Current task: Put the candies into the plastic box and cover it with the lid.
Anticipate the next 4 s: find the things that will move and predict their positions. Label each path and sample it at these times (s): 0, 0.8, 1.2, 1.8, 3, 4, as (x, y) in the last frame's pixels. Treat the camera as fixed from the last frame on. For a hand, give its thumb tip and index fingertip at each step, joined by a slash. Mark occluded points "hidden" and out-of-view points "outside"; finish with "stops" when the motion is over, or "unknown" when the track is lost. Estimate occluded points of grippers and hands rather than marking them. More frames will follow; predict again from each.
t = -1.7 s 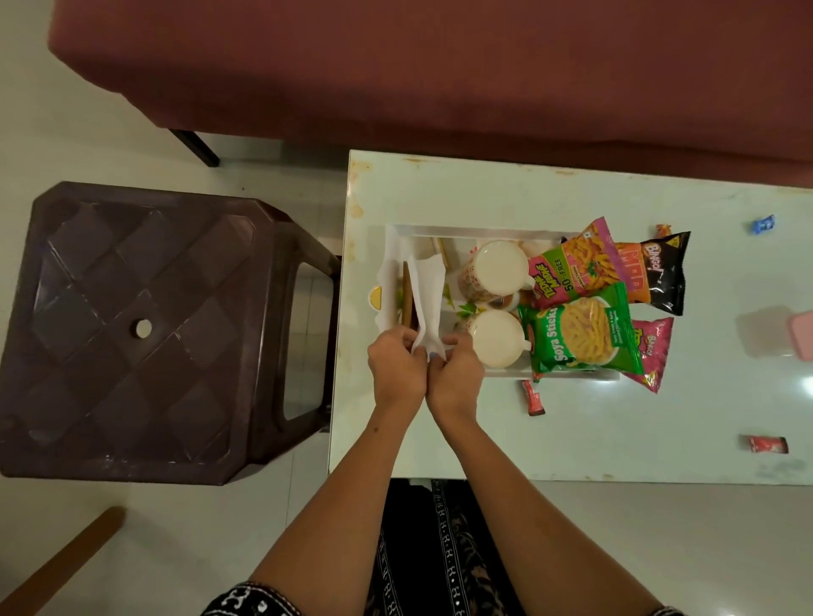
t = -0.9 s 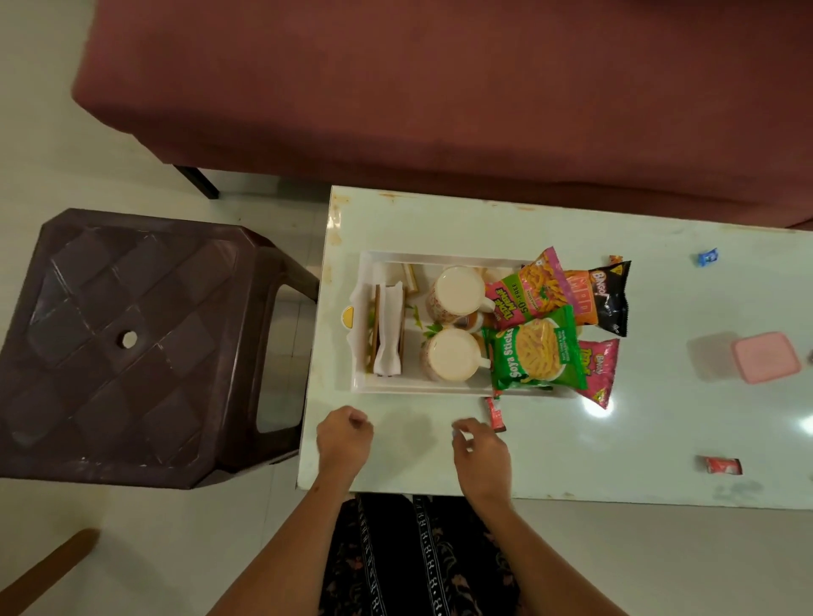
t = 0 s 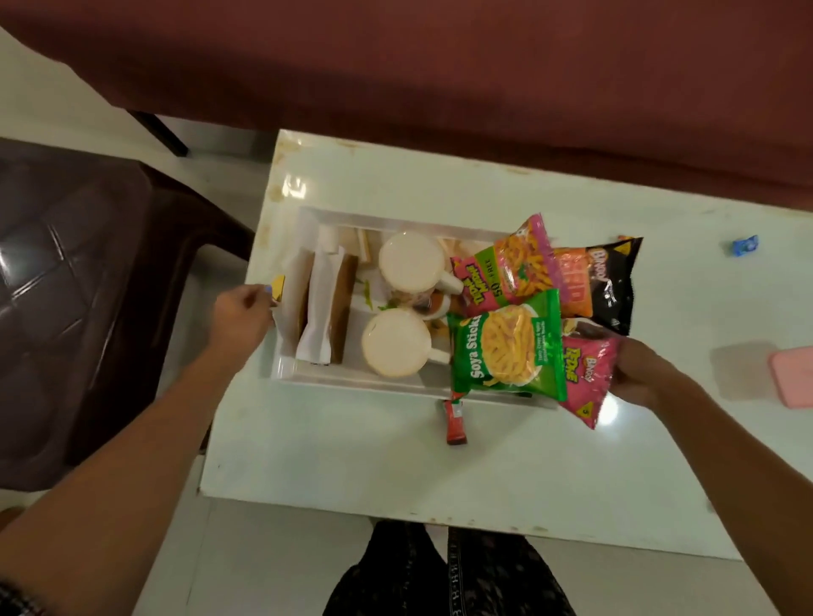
white tray loaded with mugs and snacks: (426, 309) (487, 320) (561, 333) (575, 329) stops
white tissues in brown holder: (320, 305) (380, 314) (462, 324) (482, 326) (496, 320) (496, 320)
clear plastic box: (788, 378) (788, 378) (788, 378) (788, 378) (785, 467) (762, 470)
pink lid: (795, 377) (795, 377) (795, 377) (795, 377) outside outside
left hand: (267, 291)/(267, 295) (332, 309)/(332, 301) (406, 318)/(417, 313) (426, 317)/(425, 314) (794, 492)/(795, 513) (760, 452)/(772, 480)
right hand: (574, 330)/(560, 330) (630, 336)/(617, 337) (703, 345)/(682, 341) (706, 354)/(692, 347) (800, 468)/outside outside

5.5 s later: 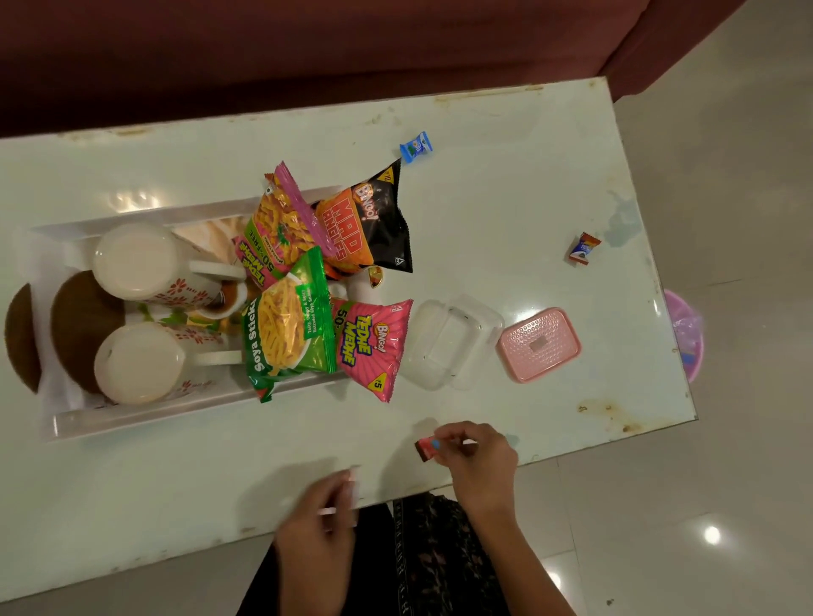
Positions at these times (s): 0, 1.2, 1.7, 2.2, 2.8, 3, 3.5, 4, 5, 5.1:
clear plastic box: (447, 345) (456, 339) (439, 329) (453, 331) (453, 331) (453, 331) (453, 331) (453, 331) (441, 398) (437, 401)
pink lid: (539, 344) (539, 344) (539, 344) (539, 344) (539, 344) (539, 344) (539, 344) (539, 344) (485, 395) (471, 405)
red wrapped candy: (349, 478) (444, 333) (436, 337) (436, 337) (436, 337) (436, 337) (436, 337) hidden hidden hidden
red wrapped candy: (429, 447) (463, 322) (463, 322) (463, 322) (463, 322) (463, 322) (463, 322) hidden hidden hidden
brown and blue wrapped candy: (584, 248) (543, 263) (456, 334) (444, 353) (444, 353) (444, 353) (444, 353) hidden hidden hidden
blue wrapped candy: (415, 147) (415, 147) (415, 147) (415, 147) (415, 232) (417, 236) (497, 296) (484, 333) hidden hidden
left hand: (352, 483)/(356, 471) (455, 365)/(468, 353) (448, 364)/(460, 348) (251, 162)/(247, 140) (283, 180)/(267, 165) (288, 181)/(278, 169) (345, 146)/(343, 124) (475, 343)/(468, 313) (418, 429)/(421, 394) (417, 435)/(422, 399)
right hand: (436, 443)/(435, 434) (551, 264)/(538, 254) (460, 308)/(456, 293) (412, 179)/(395, 130) (428, 230)/(410, 215) (429, 236)/(410, 222) (492, 299)/(499, 287) (485, 348)/(478, 315) (471, 454)/(483, 347) (460, 459)/(470, 355)

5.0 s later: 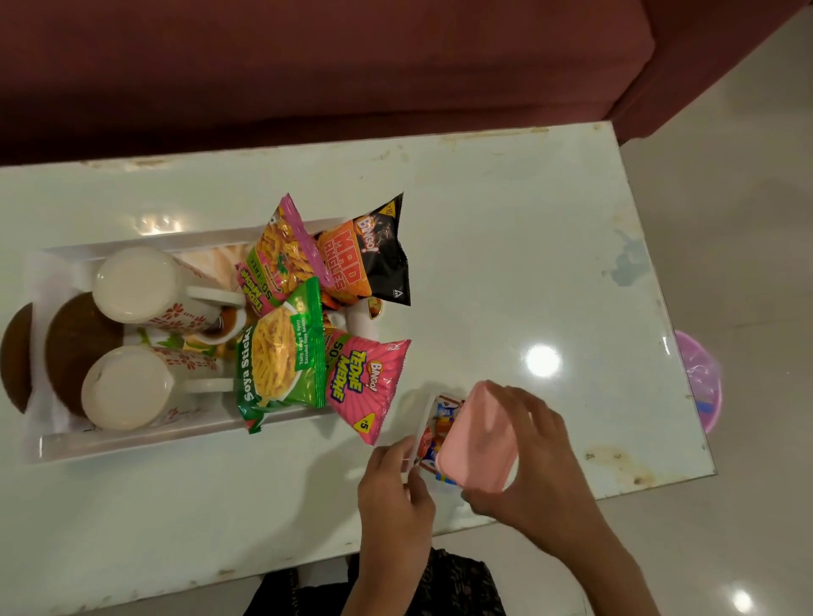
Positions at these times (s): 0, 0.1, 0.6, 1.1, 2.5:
clear plastic box: (434, 438) (430, 442) (427, 457) (445, 458) (456, 372)
pink lid: (480, 438) (463, 448) (436, 454) (445, 455) (446, 372)
left hand: (410, 470)/(415, 432) (408, 476)/(416, 438) (416, 485)/(427, 453) (444, 493)/(420, 404) (395, 495)/(391, 459)
right hand: (465, 502)/(480, 385) (453, 507)/(467, 394) (430, 505)/(449, 397) (457, 506)/(481, 397) (494, 379)/(498, 359)

